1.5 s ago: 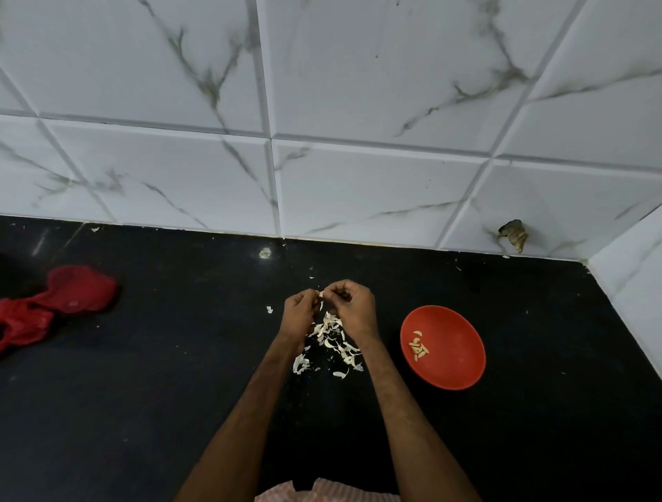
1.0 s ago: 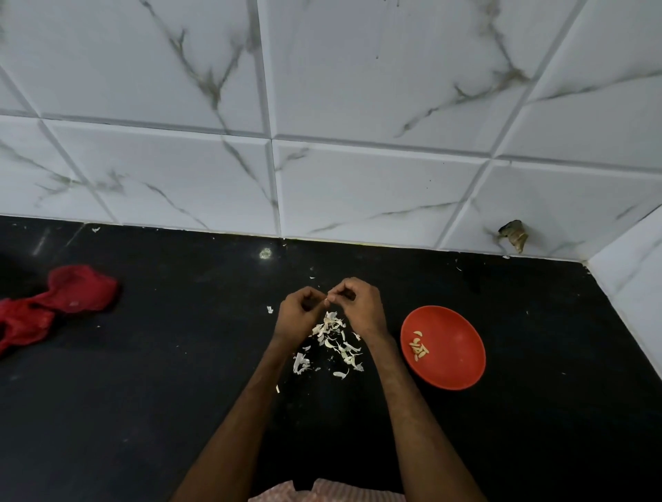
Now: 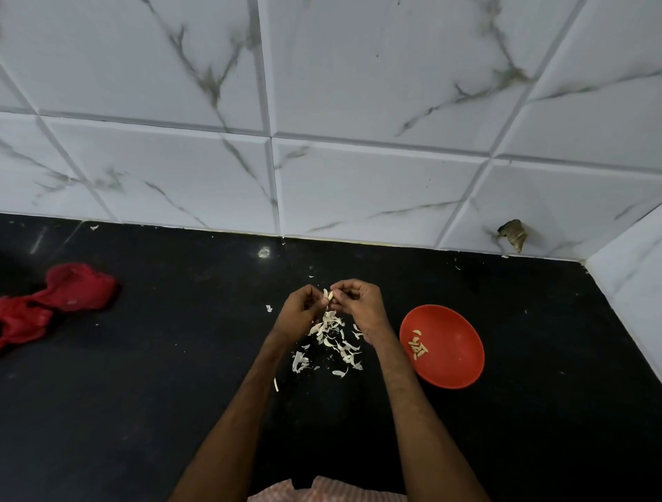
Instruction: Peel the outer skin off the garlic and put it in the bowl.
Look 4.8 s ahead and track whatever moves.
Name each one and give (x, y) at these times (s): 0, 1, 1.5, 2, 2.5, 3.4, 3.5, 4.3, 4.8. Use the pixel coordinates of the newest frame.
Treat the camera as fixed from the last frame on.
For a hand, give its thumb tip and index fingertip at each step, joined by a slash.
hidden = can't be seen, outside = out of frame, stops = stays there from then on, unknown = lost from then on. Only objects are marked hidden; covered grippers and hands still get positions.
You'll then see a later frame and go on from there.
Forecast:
left hand: (326, 301)/(325, 304) (324, 296)/(323, 302) (318, 298)/(321, 303) (309, 305)/(310, 291) (325, 294)/(327, 299) stops

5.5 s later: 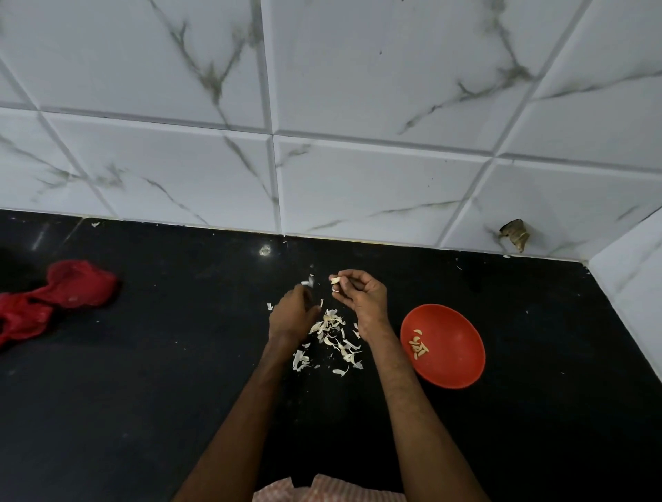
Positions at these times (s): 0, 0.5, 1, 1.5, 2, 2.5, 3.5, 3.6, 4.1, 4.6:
left hand: (319, 304)/(310, 300) (337, 295)/(336, 279) (333, 289)/(331, 278) (328, 287)/(332, 283) (328, 283)/(329, 279) (329, 284)/(330, 278) (330, 283)/(324, 271) (329, 284)/(323, 272) (331, 290)/(328, 276) (334, 281)/(333, 272)

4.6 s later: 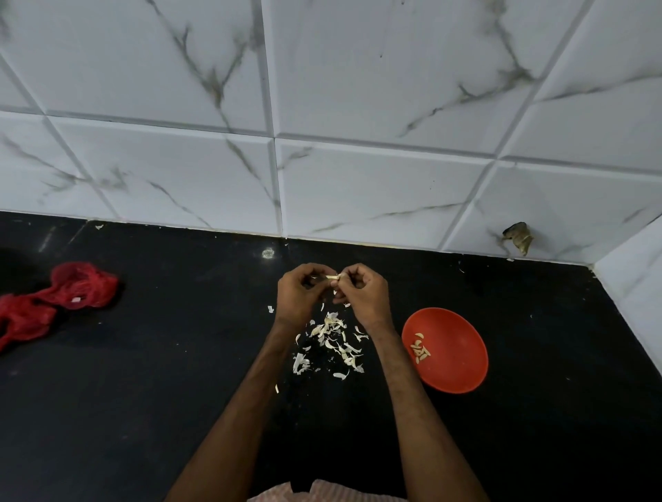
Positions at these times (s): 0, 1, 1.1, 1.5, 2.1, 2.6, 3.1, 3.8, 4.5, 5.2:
garlic clove: (332, 277) (334, 275) (331, 275) (331, 280) (325, 279) (326, 281) (325, 280) (325, 279) (376, 290) (425, 327)
left hand: (334, 284)/(333, 274) (329, 281)/(334, 277) (331, 282)/(334, 277) (331, 287)/(334, 277) (323, 284)/(326, 277) (325, 286)/(327, 280) (326, 285)/(327, 279) (321, 286)/(323, 279) (367, 299)/(364, 301) (360, 341)/(355, 349)
right hand: (341, 278)/(340, 280) (335, 282)/(341, 280) (333, 283)/(340, 281) (342, 278)/(344, 277) (343, 280)/(342, 284) (334, 283)/(336, 276) (344, 281)/(341, 278) (342, 290)/(338, 279) (381, 293)/(378, 289) (424, 327)/(417, 321)

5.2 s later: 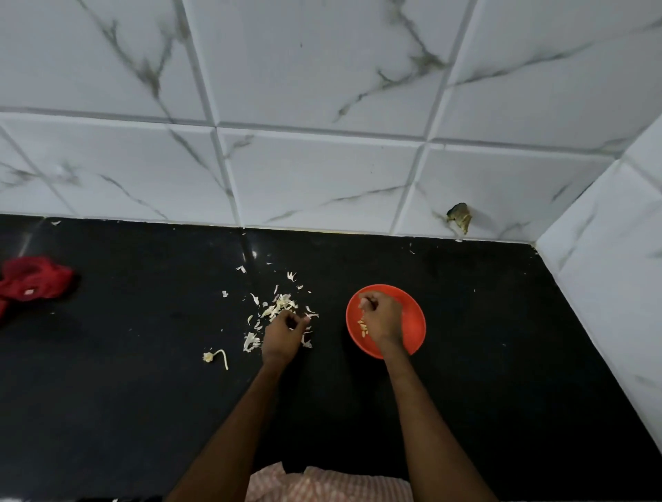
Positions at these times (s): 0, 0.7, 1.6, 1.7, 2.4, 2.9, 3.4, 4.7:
garlic clove: hidden hidden (281, 316) (280, 314) (273, 346) (279, 298) (273, 291) hidden
left hand: (306, 317)/(301, 325) (264, 331)/(265, 329) (278, 317)/(279, 324) (276, 316)/(276, 325) (244, 306)/(242, 312) (265, 307)/(263, 304) (271, 293)/(272, 297) (280, 308)/(279, 312)
right hand: (365, 301)/(359, 296) (305, 337)/(294, 329) (287, 320)/(283, 317) (285, 318)/(281, 315) (273, 364)/(270, 352) (278, 301)/(282, 299) (276, 294)/(273, 290) (328, 323)/(329, 309)

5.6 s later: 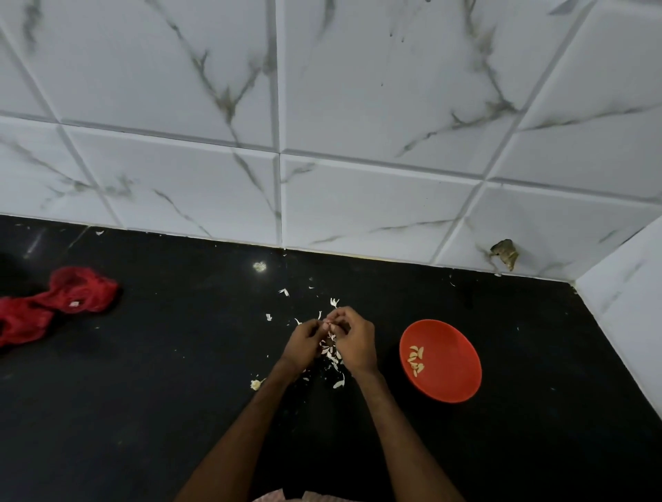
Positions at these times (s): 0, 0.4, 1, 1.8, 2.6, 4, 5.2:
garlic clove: (326, 325) (328, 321) (325, 320) (326, 309) (320, 308) (325, 303) (322, 301)
left hand: (325, 326)/(330, 332) (324, 323)/(322, 331) (322, 323)/(318, 331) (321, 311)/(323, 308) (316, 306)/(321, 299) (321, 303)/(323, 308) (321, 306)/(322, 311)
right hand: (331, 329)/(329, 321) (332, 324)/(329, 322) (330, 324)/(330, 325) (331, 311)/(325, 313) (320, 309)/(318, 315) (333, 305)/(332, 304) (329, 305)/(326, 304)

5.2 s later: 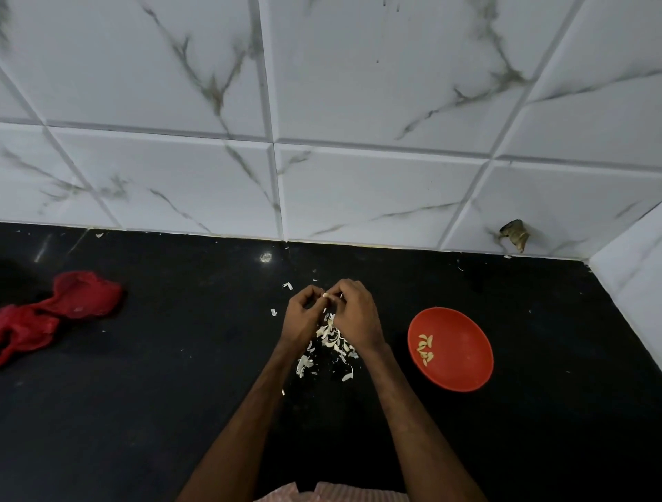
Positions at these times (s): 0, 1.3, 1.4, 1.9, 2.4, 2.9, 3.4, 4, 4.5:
left hand: (325, 300)/(326, 305) (328, 299)/(331, 307) (329, 298)/(331, 308) (324, 292)/(326, 314) (333, 290)/(333, 287) (333, 299)/(333, 301) (337, 303)/(339, 305) (326, 292)/(328, 292) (324, 287)/(326, 286)
right hand: (334, 298)/(330, 298) (337, 297)/(331, 294) (336, 297)/(330, 294) (336, 295)/(333, 290) (337, 289)/(337, 286) (336, 297)/(335, 291) (341, 296)/(337, 296) (340, 294)/(336, 295) (334, 283)/(330, 292)

